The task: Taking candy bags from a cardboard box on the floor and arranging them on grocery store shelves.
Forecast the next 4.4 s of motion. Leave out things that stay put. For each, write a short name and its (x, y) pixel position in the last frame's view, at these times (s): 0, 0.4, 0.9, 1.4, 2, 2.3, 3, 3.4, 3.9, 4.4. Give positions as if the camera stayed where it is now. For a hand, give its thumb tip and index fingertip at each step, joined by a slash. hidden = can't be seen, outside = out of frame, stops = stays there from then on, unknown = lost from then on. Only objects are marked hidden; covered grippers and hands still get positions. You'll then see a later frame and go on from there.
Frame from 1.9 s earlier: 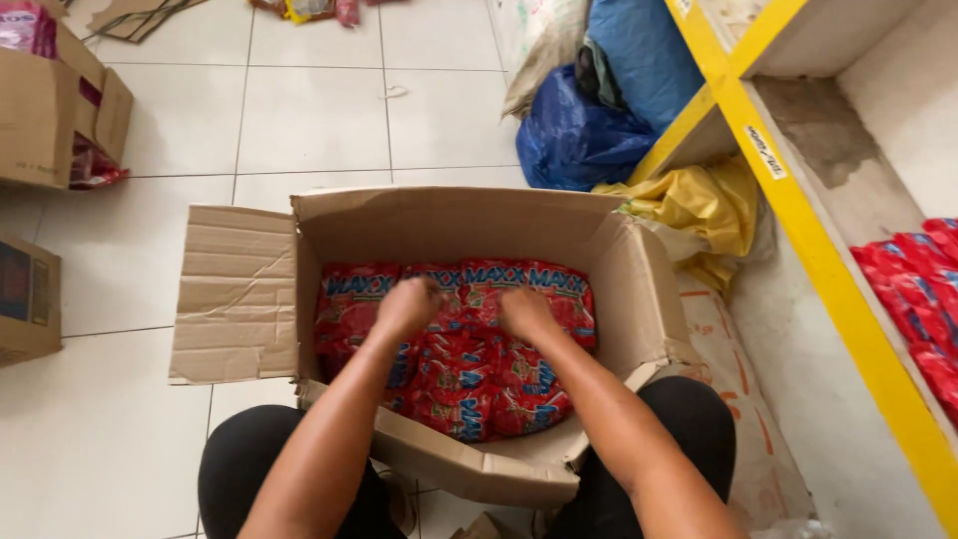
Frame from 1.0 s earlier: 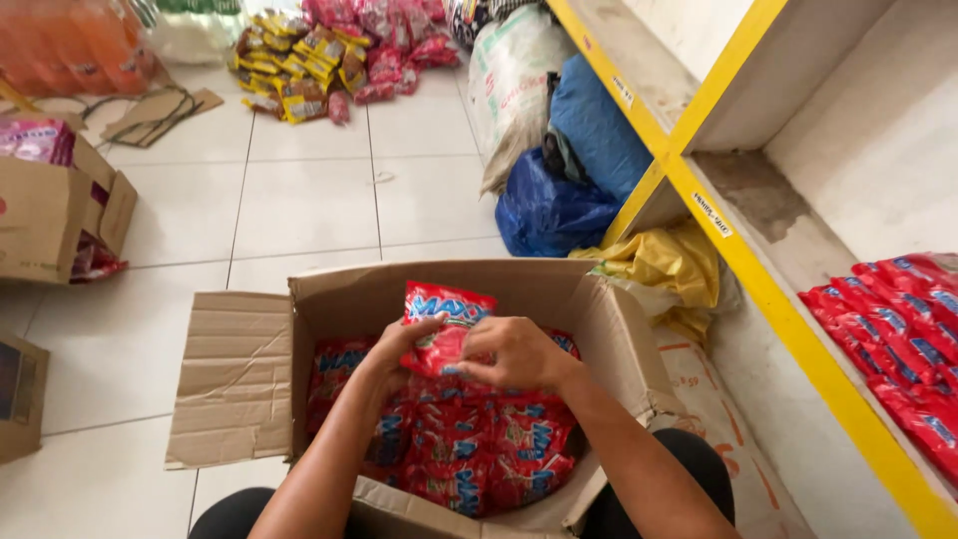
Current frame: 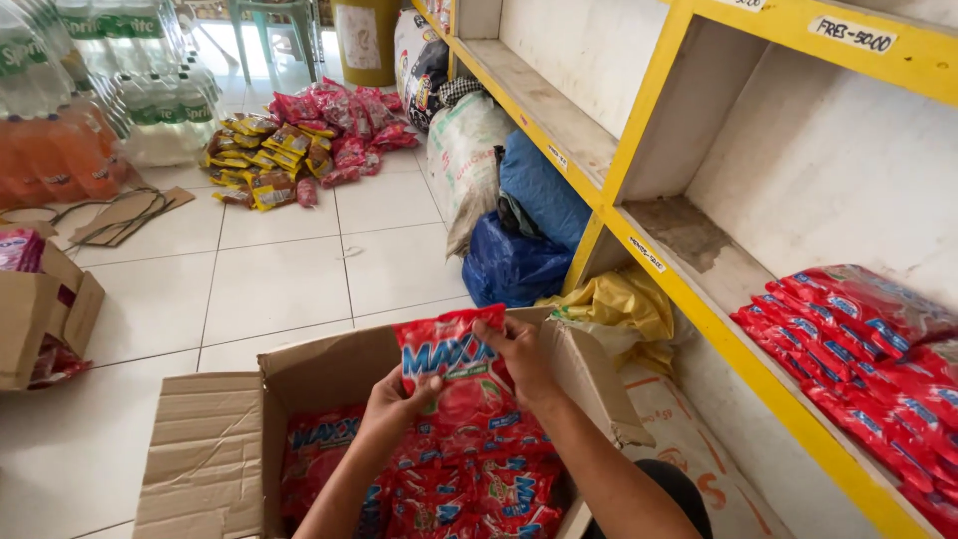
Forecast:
red Maxx candy bag: (457, 368) (465, 362) (430, 358) (444, 351) (585, 350) (800, 360) outside outside outside outside
left hand: (440, 386)/(435, 382) (442, 382)/(439, 368) (390, 356)/(405, 347) (426, 366)/(409, 343) (555, 387)/(546, 335) (747, 362)/(741, 326) (957, 334)/(954, 309) outside (811, 340)/(793, 345) (515, 365)/(504, 363)
right hand: (475, 329)/(473, 331) (497, 306)/(487, 310) (463, 378)/(447, 369) (474, 350)/(468, 361) (640, 414)/(620, 373) (863, 435)/(876, 392) outside outside (831, 404)/(841, 398) (557, 364)/(554, 355)

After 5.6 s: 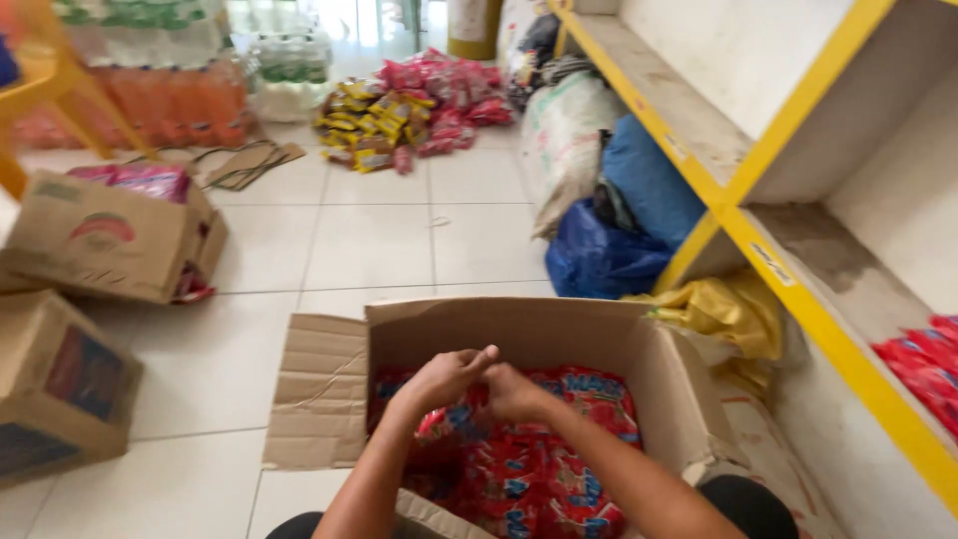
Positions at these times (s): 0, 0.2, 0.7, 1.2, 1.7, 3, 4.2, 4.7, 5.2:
red Maxx candy bag: (446, 415) (504, 358) (523, 369) (520, 383) (528, 392) (514, 337) outside outside outside
left hand: (494, 354)/(486, 369) (522, 386)/(518, 357) (521, 349)/(513, 347) (531, 369)/(513, 349) (528, 364)/(526, 363) (520, 371)/(509, 354) outside outside outside
right hand: (481, 414)/(469, 395) (513, 368)/(509, 340) (582, 356)/(567, 319) (544, 362)/(550, 353) (583, 330)/(571, 353) (562, 362)/(555, 349) outside outside outside

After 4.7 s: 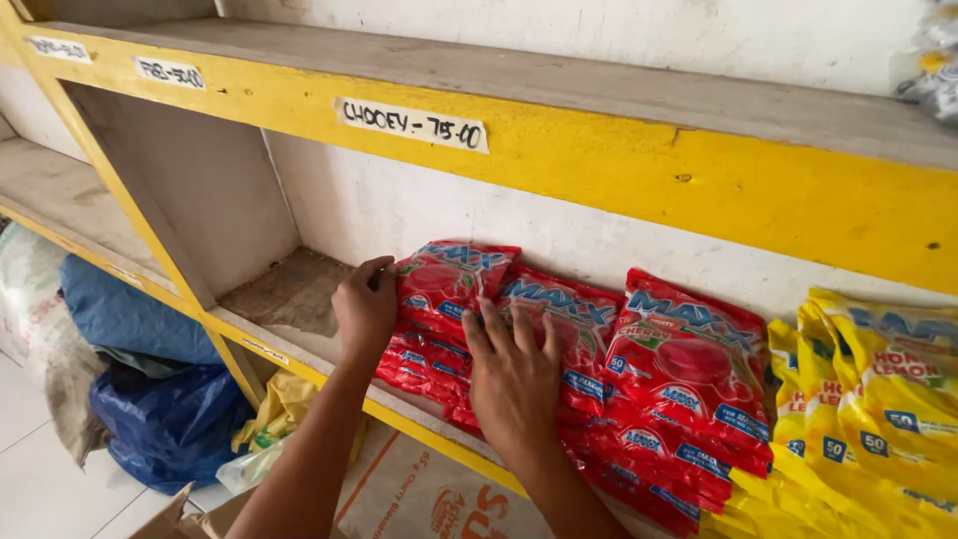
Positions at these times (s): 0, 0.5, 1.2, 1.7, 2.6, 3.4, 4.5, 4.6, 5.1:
red Maxx candy bag: (452, 284) (462, 279) (476, 252) stops
left hand: (391, 266)/(388, 262) (401, 273)/(403, 266) outside/(181, 536) outside outside outside outside outside outside
right hand: (478, 352)/(470, 312) (453, 368)/(462, 331) outside/(230, 505) outside outside outside outside outside outside

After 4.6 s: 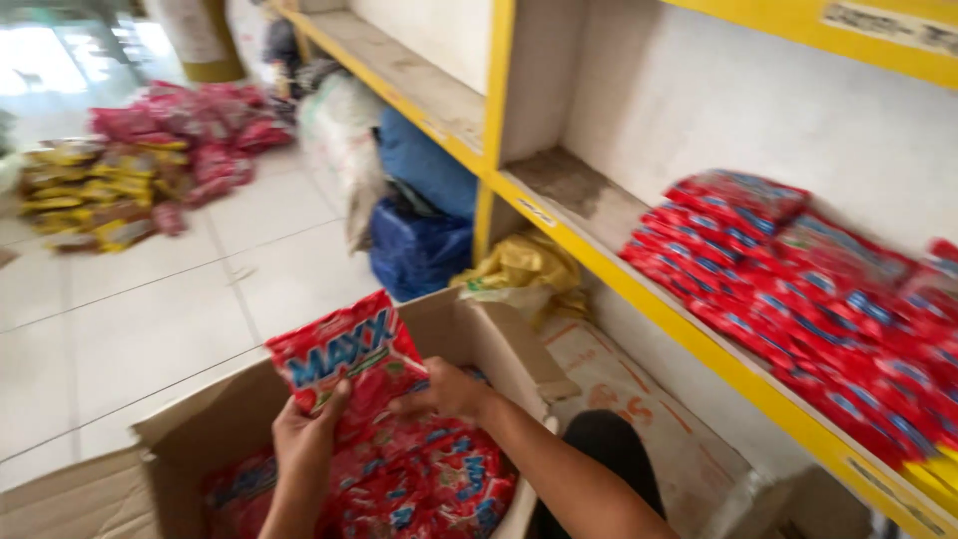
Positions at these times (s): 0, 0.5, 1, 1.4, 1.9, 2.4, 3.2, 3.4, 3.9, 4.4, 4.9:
red Maxx candy bag: (352, 367) (351, 367) (483, 290) (673, 178) (712, 186) (724, 186) (736, 185) stops
red Maxx candy bag: (378, 529) (378, 529) (378, 529) (378, 529) (378, 529) (378, 529) (378, 529) (378, 529) (378, 529) (373, 505) (348, 380)
left hand: (342, 389)/(336, 382) (331, 393)/(329, 386) (456, 311)/(464, 294) (638, 166)/(640, 151) (675, 160)/(670, 158) (688, 160)/(683, 163) (448, 298)/(456, 304) (376, 346)/(383, 348) (351, 470)/(344, 469) (338, 497)/(343, 477) (356, 399)/(352, 389)
right hand: (392, 407)/(381, 378) (393, 388)/(389, 390) (533, 328)/(523, 321) (715, 209)/(731, 194) (740, 201)/(768, 193) (725, 224)/(751, 205) (503, 293)/(509, 273) (414, 343)/(418, 327) (369, 480)/(373, 475) (401, 538)/(400, 534) (354, 324)/(355, 313)

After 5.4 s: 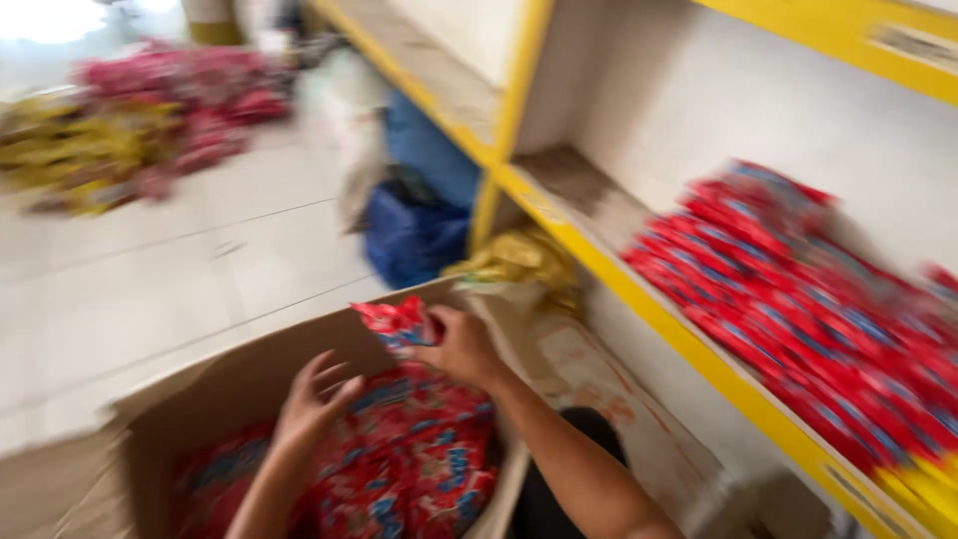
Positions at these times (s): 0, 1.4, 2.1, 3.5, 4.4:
red Maxx candy bag: (398, 326) (344, 392) (349, 368) (933, 272) (944, 265)
left hand: (356, 378)/(330, 351) (348, 420)/(342, 399) (337, 394)/(333, 384) (833, 239)/(821, 234) (641, 293)/(628, 304)
right hand: (404, 354)/(428, 334) (399, 416)/(386, 388) (414, 395)/(405, 395) (941, 320)/outside (728, 323)/(736, 315)

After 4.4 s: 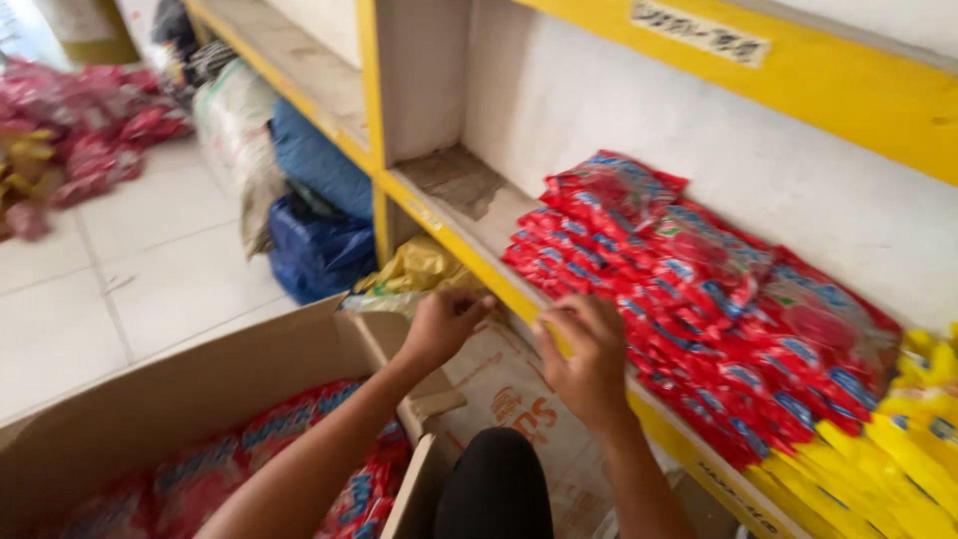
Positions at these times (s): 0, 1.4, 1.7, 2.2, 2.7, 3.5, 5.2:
red Maxx candy bag: hidden (323, 524) (302, 535) (202, 462) (187, 434) (217, 446) (200, 460)
left hand: (488, 300)/(482, 311) outside/(257, 526) outside/(269, 531) (169, 450)/(190, 454) (152, 444)/(162, 435) (162, 459)/(160, 465) (199, 479)/(199, 458)
right hand: (538, 324)/(544, 316) outside (307, 534)/(309, 533) (244, 415)/(257, 371) (230, 418)/(222, 387) (225, 387)/(249, 401) (211, 399)/(215, 411)

